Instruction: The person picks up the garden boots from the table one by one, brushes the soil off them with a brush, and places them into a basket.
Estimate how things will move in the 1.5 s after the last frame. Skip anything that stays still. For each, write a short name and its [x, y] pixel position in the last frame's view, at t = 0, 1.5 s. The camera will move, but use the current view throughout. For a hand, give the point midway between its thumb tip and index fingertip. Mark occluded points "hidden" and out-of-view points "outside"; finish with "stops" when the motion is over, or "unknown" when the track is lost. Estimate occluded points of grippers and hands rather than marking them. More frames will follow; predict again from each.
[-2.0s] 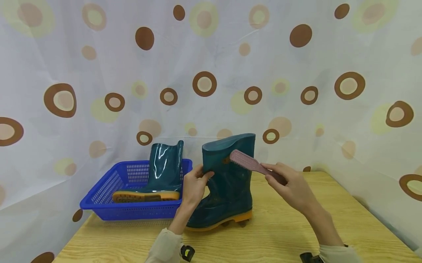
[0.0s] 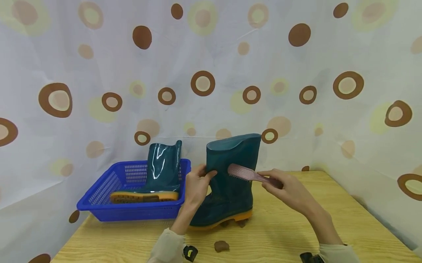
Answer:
dark green rubber boot with yellow sole: [229, 188] [227, 160]
pink cleaning brush: [253, 175] [267, 164]
left hand: [220, 166] [217, 139]
right hand: [263, 178] [278, 169]

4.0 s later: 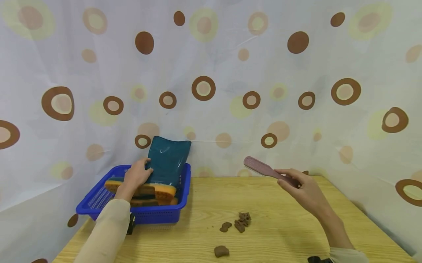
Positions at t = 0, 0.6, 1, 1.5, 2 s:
pink cleaning brush: [269, 171] [269, 175] [276, 182] [282, 201] [282, 217]
left hand: [158, 162] [169, 160] [191, 161] [203, 166] [209, 171]
right hand: [279, 175] [278, 177] [280, 180] [284, 195] [285, 208]

